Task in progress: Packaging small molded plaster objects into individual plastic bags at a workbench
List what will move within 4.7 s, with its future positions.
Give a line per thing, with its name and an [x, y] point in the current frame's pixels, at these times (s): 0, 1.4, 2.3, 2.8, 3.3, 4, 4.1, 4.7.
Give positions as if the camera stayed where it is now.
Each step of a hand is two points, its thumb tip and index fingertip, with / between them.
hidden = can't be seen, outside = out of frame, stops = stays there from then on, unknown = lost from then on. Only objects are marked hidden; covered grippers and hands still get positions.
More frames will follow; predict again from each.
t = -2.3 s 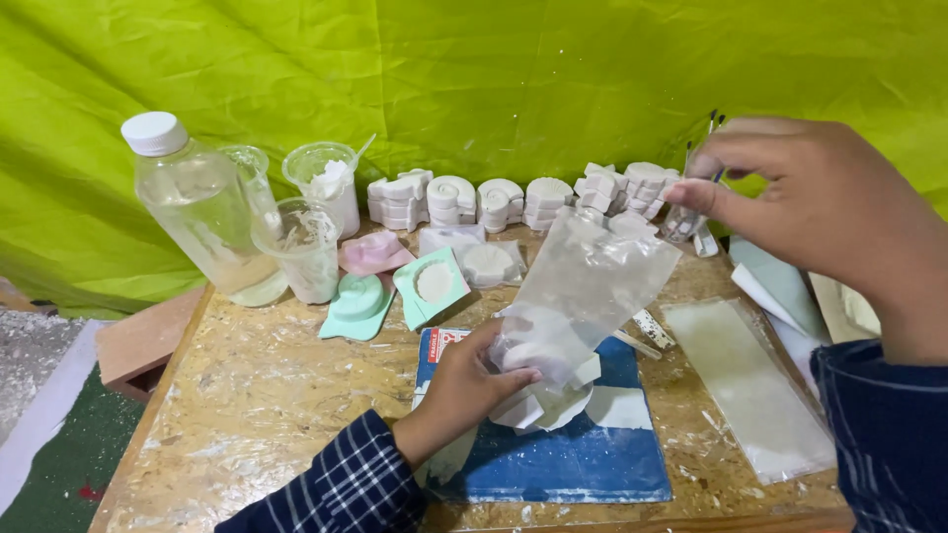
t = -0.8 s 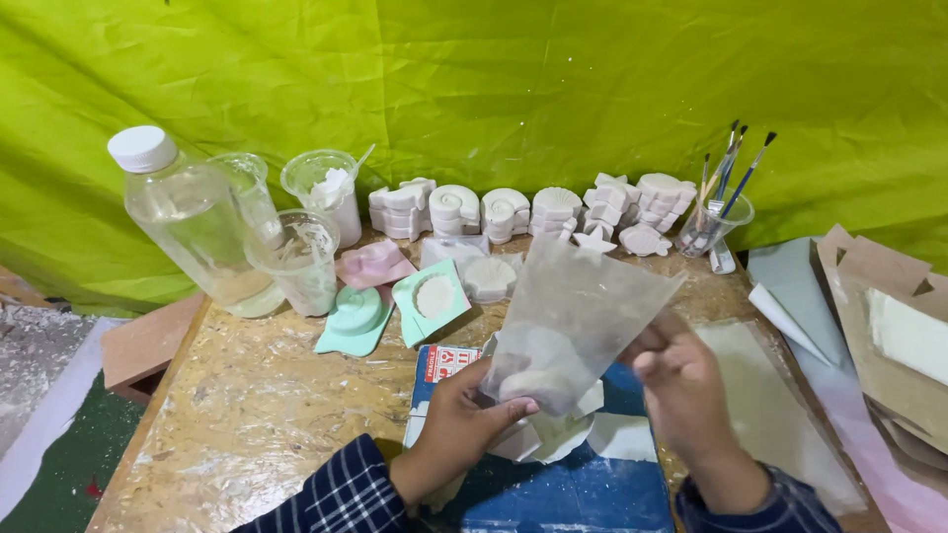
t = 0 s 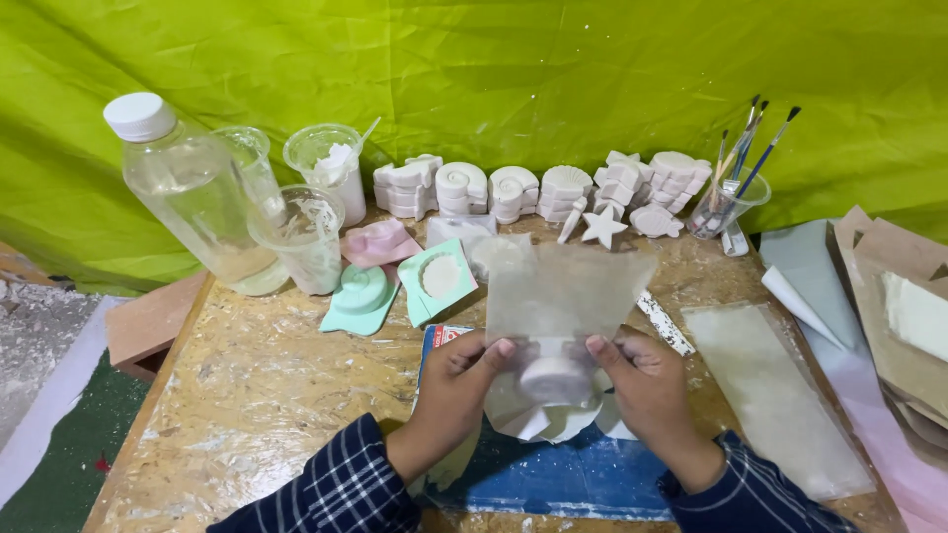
clear plastic bag: [560, 323] [578, 297] [562, 331] [559, 332] [562, 324] [554, 315] [552, 314] [542, 315]
white plaster spiral shell: [555, 379] [571, 340] [559, 352] [556, 354] [558, 351] [553, 343] stops
left hand: [511, 346]/[526, 342] [532, 319]/[537, 310] [518, 311]/[517, 322] [513, 305]/[519, 318] [536, 333]/[508, 288] [523, 314]/[492, 281] [522, 312]/[493, 280] [514, 310]/[480, 257]
right hand: [589, 347]/[580, 344] [613, 340]/[622, 293] [622, 330]/[621, 333] [592, 343]/[580, 342] [602, 328]/[591, 318] [593, 329]/[627, 293] [594, 328]/[595, 316] [585, 338]/[570, 315]

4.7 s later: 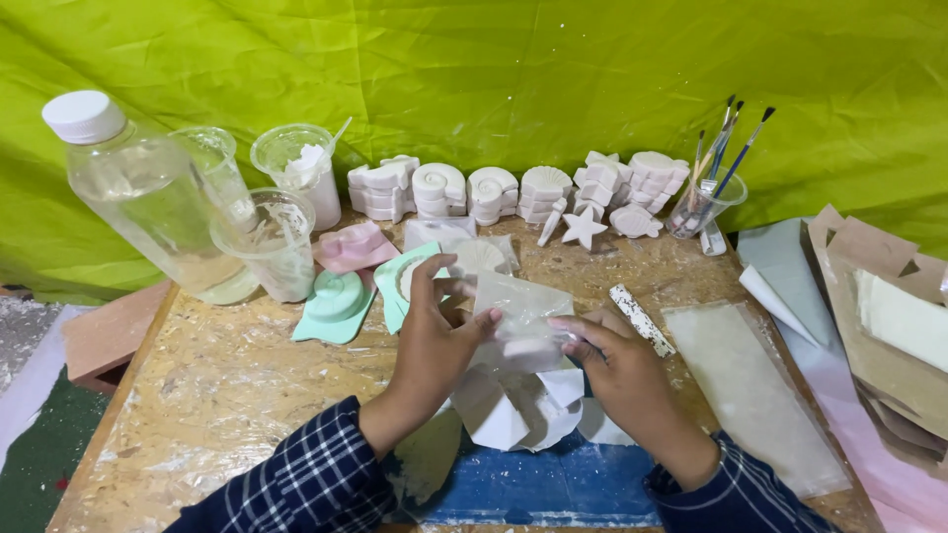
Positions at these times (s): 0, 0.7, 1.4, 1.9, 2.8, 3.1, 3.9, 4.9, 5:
clear plastic bag: [523, 323] [539, 371] [544, 346] [564, 301] [547, 275] stops
white plaster spiral shell: [529, 349] [548, 372] [553, 348] [571, 301] [552, 272] stops
left hand: [495, 316]/[459, 263] [497, 317]/[505, 316] [530, 349]/[514, 304] [506, 335]/[489, 265] [461, 314]/[460, 283] [457, 308]/[455, 279] [482, 325]/[498, 319] [474, 314]/[490, 303] [477, 309]/[492, 297]
right hand: [568, 344]/[553, 320] [585, 333]/[576, 353] [584, 325]/[573, 308] [597, 303]/[597, 289] [560, 267]/[585, 255] [570, 268]/[588, 253] [637, 240]/[642, 220] [628, 236]/[645, 215] [623, 239]/[639, 223]

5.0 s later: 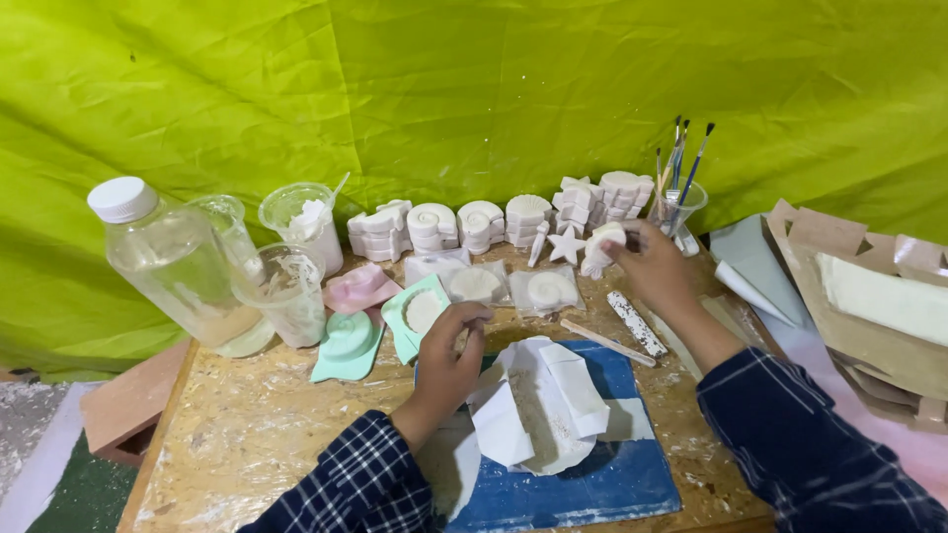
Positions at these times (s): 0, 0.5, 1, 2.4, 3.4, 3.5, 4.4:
white plaster fish: [601, 249] [534, 341] [534, 351] [525, 377] stops
thin wooden stick: [609, 342] [595, 338] [586, 336] [560, 348] [549, 360] [547, 357] [563, 365]
left hand: [479, 327]/[491, 314] [539, 364]/[538, 334] [549, 389]/[536, 338] [541, 408]/[526, 352] [542, 410]/[528, 354] [541, 409]/[528, 354] [524, 400]/[515, 361]
right hand: [601, 250]/[613, 234] [582, 311]/[565, 298] [585, 343]/[591, 342] [568, 352]/[561, 333] [561, 365]/[551, 347] [562, 362]/[552, 344] [563, 369]/[562, 335]

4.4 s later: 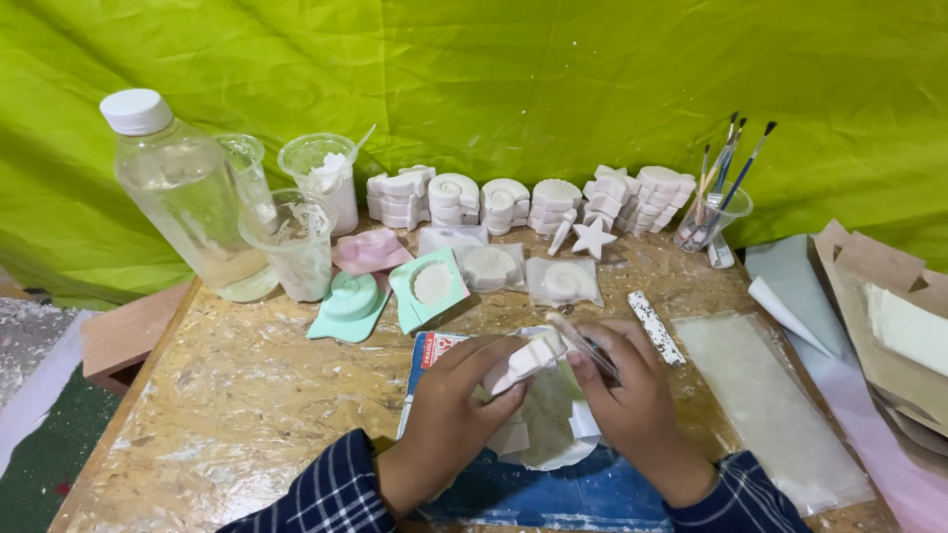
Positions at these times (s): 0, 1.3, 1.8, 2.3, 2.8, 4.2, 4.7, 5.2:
white plaster fish: [526, 361] [493, 352] [499, 364] [498, 364] [500, 367] [501, 373] [501, 362] [505, 373]
thin wooden stick: [581, 342] [532, 379] [525, 367] [525, 363] [556, 338] [536, 367] [512, 382] [539, 359]
left hand: [526, 383]/[522, 340] [468, 328]/[496, 295] [476, 334]/[512, 315] stops
right hand: [574, 357]/[578, 322] [550, 392]/[542, 365] [547, 389]/[542, 367] [551, 384]/[547, 358] [567, 365]/[570, 346] [551, 389]/[548, 360] [543, 401]/[536, 370] [554, 390]/[547, 357]

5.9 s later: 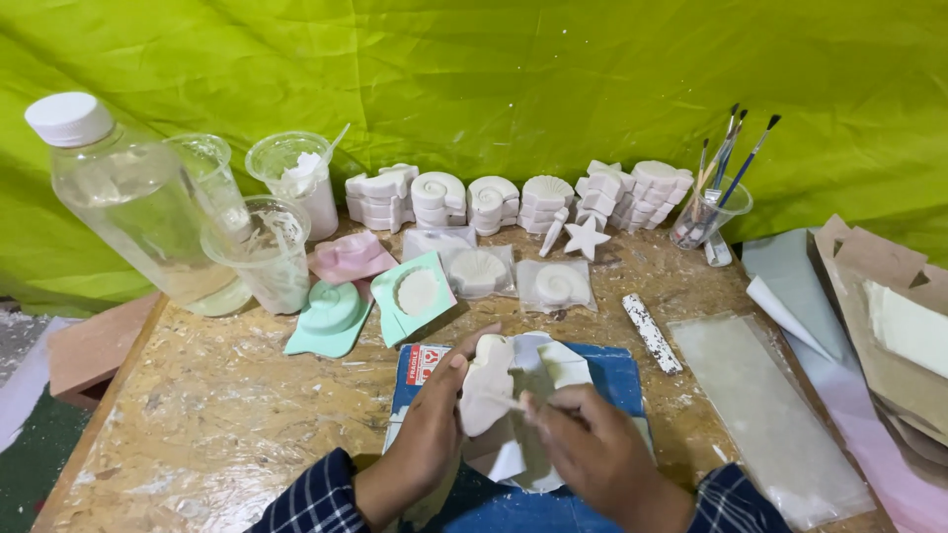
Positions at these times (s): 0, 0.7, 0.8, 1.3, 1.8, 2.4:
thin wooden stick: [512, 403] [504, 416] [526, 382] [512, 409] [508, 407] [504, 410]

